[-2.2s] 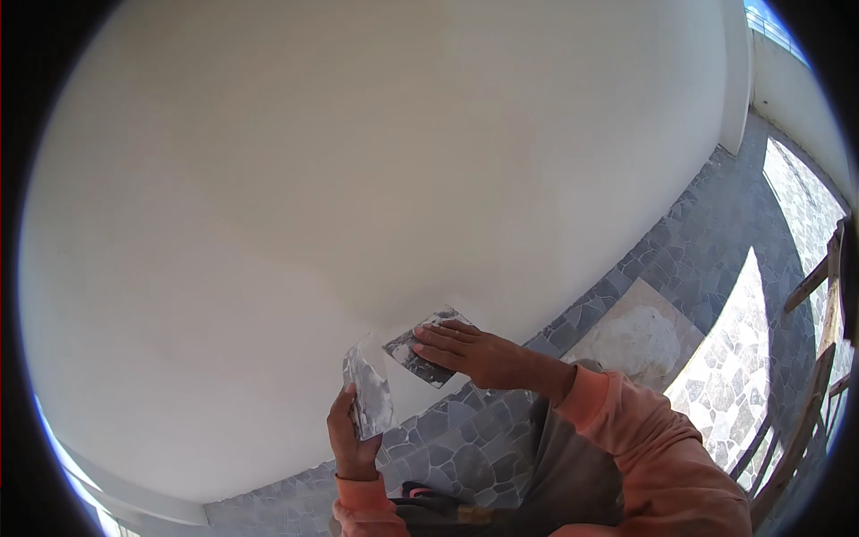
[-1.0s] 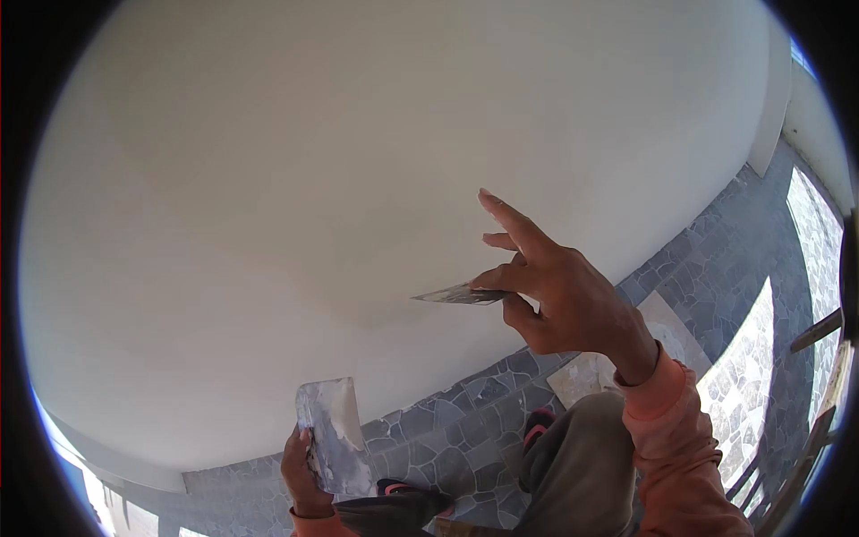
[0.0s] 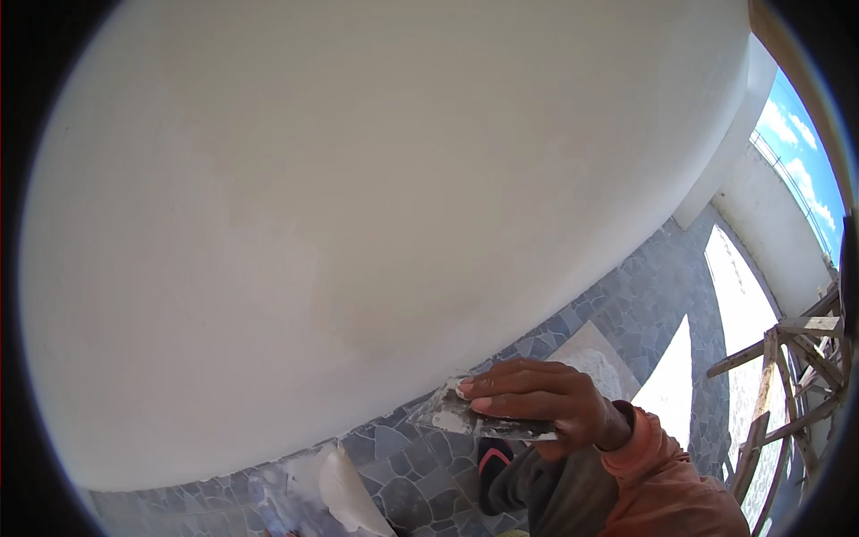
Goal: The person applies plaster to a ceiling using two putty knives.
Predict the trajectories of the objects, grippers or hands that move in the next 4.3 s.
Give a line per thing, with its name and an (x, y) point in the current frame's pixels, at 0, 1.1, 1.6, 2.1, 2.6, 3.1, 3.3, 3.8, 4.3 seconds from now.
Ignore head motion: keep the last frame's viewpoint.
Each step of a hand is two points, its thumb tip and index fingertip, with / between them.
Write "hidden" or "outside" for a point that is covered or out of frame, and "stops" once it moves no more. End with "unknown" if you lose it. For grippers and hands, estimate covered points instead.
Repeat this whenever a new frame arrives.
large silver putty blade: (319, 499) (417, 479) (409, 513) (388, 525) (376, 518) (386, 517) stops
small dark putty blade: (476, 411) (495, 480) (644, 294) (636, 176) (580, 185) (640, 169) (600, 176) (638, 155) (581, 247)
left hand: outside/(291, 516) (381, 490)/(395, 461) (358, 526)/(359, 485) outside/(344, 506) outside/(333, 506) outside/(340, 502) outside/(338, 501) outside/(341, 503) outside/(343, 503)
right hand: (530, 423)/(479, 401) (547, 472)/(499, 490) (661, 311)/(652, 278) (643, 215)/(641, 170) (578, 217)/(582, 172) (624, 210)/(642, 157) (587, 214)/(604, 157) (627, 198)/(639, 144) (596, 273)/(584, 236)

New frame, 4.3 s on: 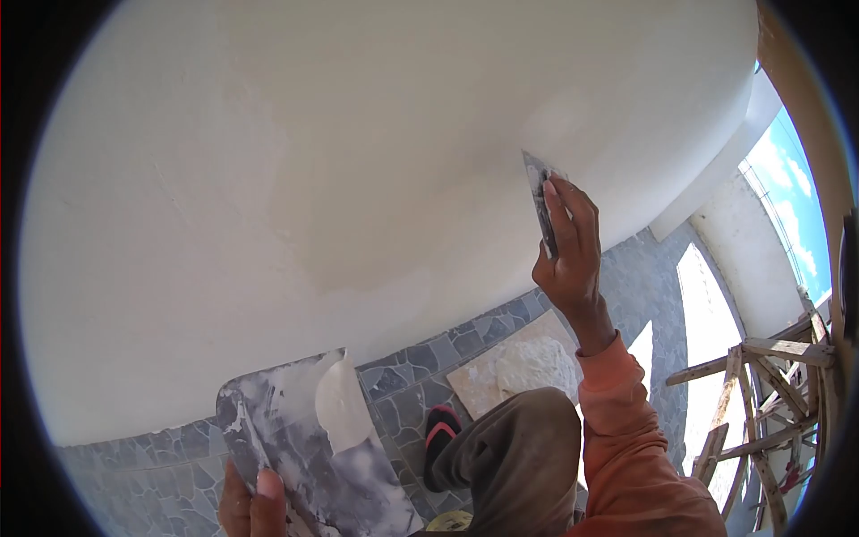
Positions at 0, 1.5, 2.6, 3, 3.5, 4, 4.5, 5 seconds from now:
large silver putty blade: (314, 447) (314, 451) (316, 455) (303, 460) (305, 442) (340, 447) (317, 439) (308, 449)
small dark putty blade: (544, 199) (493, 205) (627, 51) (507, 63) (477, 263) (417, 446) (428, 445) (618, 4)
left hand: (266, 473)/(272, 421) (264, 476)/(276, 431) (261, 467)/(268, 417) (249, 475)/(257, 424) (250, 445)/(268, 412) (282, 436)/(311, 404) (271, 441)/(289, 397) (250, 459)/(261, 406)
right hand: (557, 231)/(546, 183) (508, 221)/(484, 183) (615, 94)/(628, 38) (511, 122)/(520, 41) (496, 314)/(474, 271) (500, 431)/(416, 466) (496, 435)/(429, 454) (638, 62)/(625, 9)

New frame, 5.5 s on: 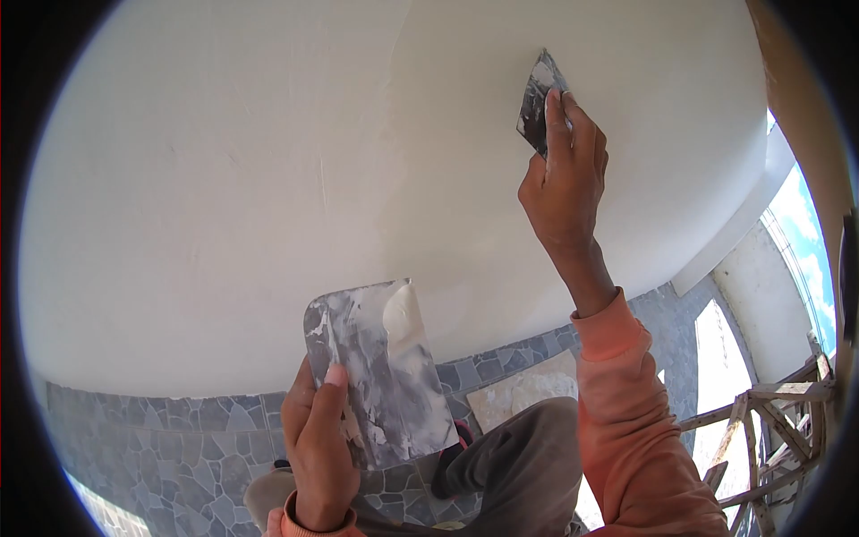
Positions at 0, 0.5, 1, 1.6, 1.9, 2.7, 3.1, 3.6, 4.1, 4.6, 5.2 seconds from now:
small dark putty blade: (544, 105) (553, 157) (485, 198) (521, 97) (497, 197) (565, 144) (528, 129) (573, 47) (519, 184) (625, 101) (617, 63)
left hand: (336, 370)/(350, 340) (333, 374)/(344, 345) (323, 374)/(338, 348) (325, 372)/(342, 347) (324, 374)/(340, 345) (325, 374)/(340, 346) (321, 373)/(335, 347) (326, 371)/(339, 342) (321, 375)/(330, 348) (331, 370)/(343, 340) (327, 370)/(341, 342)
right hand: (548, 149)/(552, 95) (560, 205)/(564, 146) (508, 217)/(487, 179) (534, 141)/(535, 88) (527, 218)/(501, 178) (578, 186)/(575, 134) (545, 160)/(533, 115) (603, 86)/(582, 33) (536, 197)/(511, 167) (616, 144)/(628, 102) (616, 111)/(623, 64)

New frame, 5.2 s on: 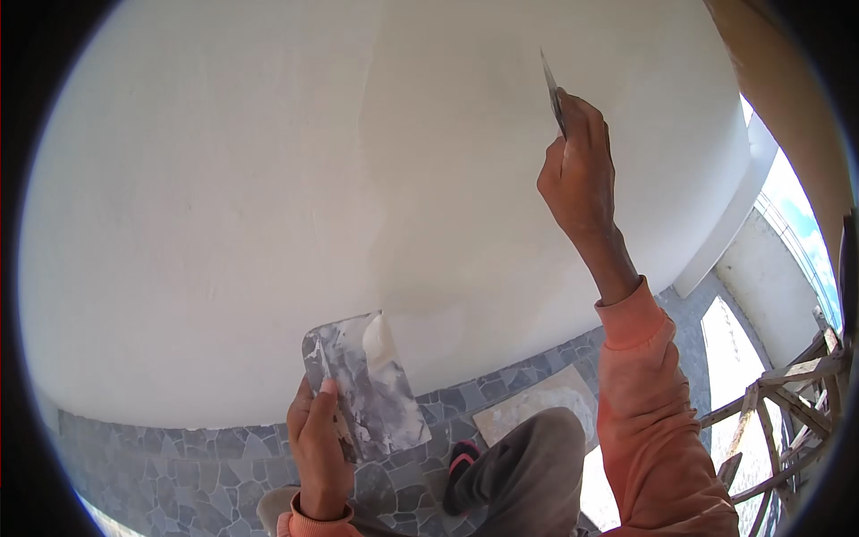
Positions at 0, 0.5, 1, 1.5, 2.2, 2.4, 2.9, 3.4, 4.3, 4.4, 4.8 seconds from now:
small dark putty blade: (554, 97) (463, 184) (471, 291) (424, 363) (580, 77) (553, 67) (493, 169) (566, 74) (517, 78) (499, 116) (585, 45)
left hand: (328, 383)/(340, 362) (330, 385)/(342, 363) (338, 375)/(357, 360) (346, 377)/(362, 355) (327, 381)/(339, 356) (325, 381)/(339, 360) (326, 383)/(339, 361) (320, 382)/(336, 360) stops
right hand: (559, 141)/(559, 97) (476, 204)/(466, 169) (498, 327)/(468, 300) (470, 361)/(416, 361) (594, 106)/(585, 71) (573, 108)/(566, 65) (512, 187)/(499, 151) (551, 115)/(571, 86) (529, 118)/(534, 74) (517, 149)/(508, 110) (582, 81)/(588, 43)

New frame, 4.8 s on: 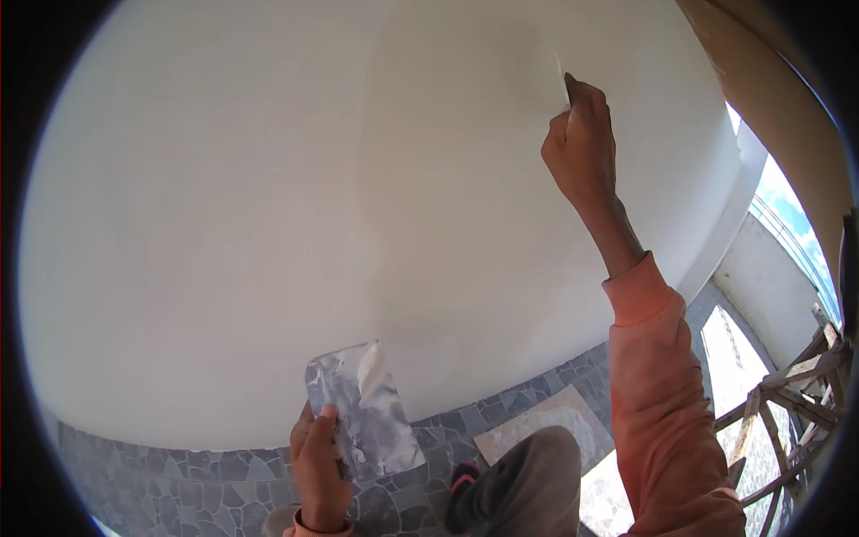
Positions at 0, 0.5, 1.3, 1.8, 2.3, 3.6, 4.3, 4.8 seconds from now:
large silver putty blade: (364, 409) (354, 413) (357, 412) (371, 406) (381, 404) (367, 405) (366, 394) (356, 415)
small dark putty blade: (565, 82) (435, 182) (518, 170) (524, 179) (576, 79) (499, 201) (431, 442) (431, 426)
left hand: (327, 411)/(340, 388) (318, 413)/(334, 388) (318, 411)/(330, 388) (337, 405)/(348, 385) (345, 402)/(357, 385) (334, 403)/(347, 389) (324, 419)/(347, 405) (336, 431)/(355, 418)
right hand: (563, 118)/(567, 80) (465, 193)/(450, 157) (547, 194)/(529, 157) (535, 196)/(525, 167) (580, 123)/(584, 84) (509, 222)/(501, 194) (449, 452)/(442, 421) (446, 455)/(420, 431)

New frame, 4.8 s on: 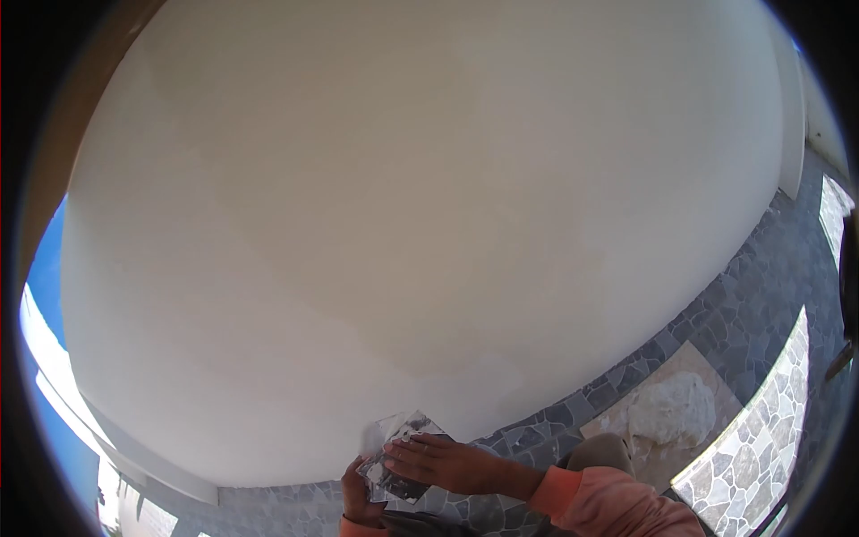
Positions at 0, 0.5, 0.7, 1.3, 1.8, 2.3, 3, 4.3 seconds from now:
large silver putty blade: (380, 446) (367, 446) (335, 436) (318, 390) (318, 390) (306, 395) stops
small dark putty blade: (405, 456) (418, 431) (423, 418) (428, 405) (421, 407) (426, 412) (378, 381) (220, 230)
left hand: (362, 458)/(381, 447) (345, 444)/(362, 434) (313, 434)/(330, 422) (284, 395)/(296, 377) (286, 397)/(300, 377) (280, 400)/(291, 380) stops
right hand: (422, 477)/(390, 460) (440, 444)/(403, 430) (451, 436)/(417, 412) (441, 415)/(440, 405) (428, 415)/(431, 407) (430, 420)/(434, 410) (420, 390)/(361, 382) (213, 230)/(224, 203)

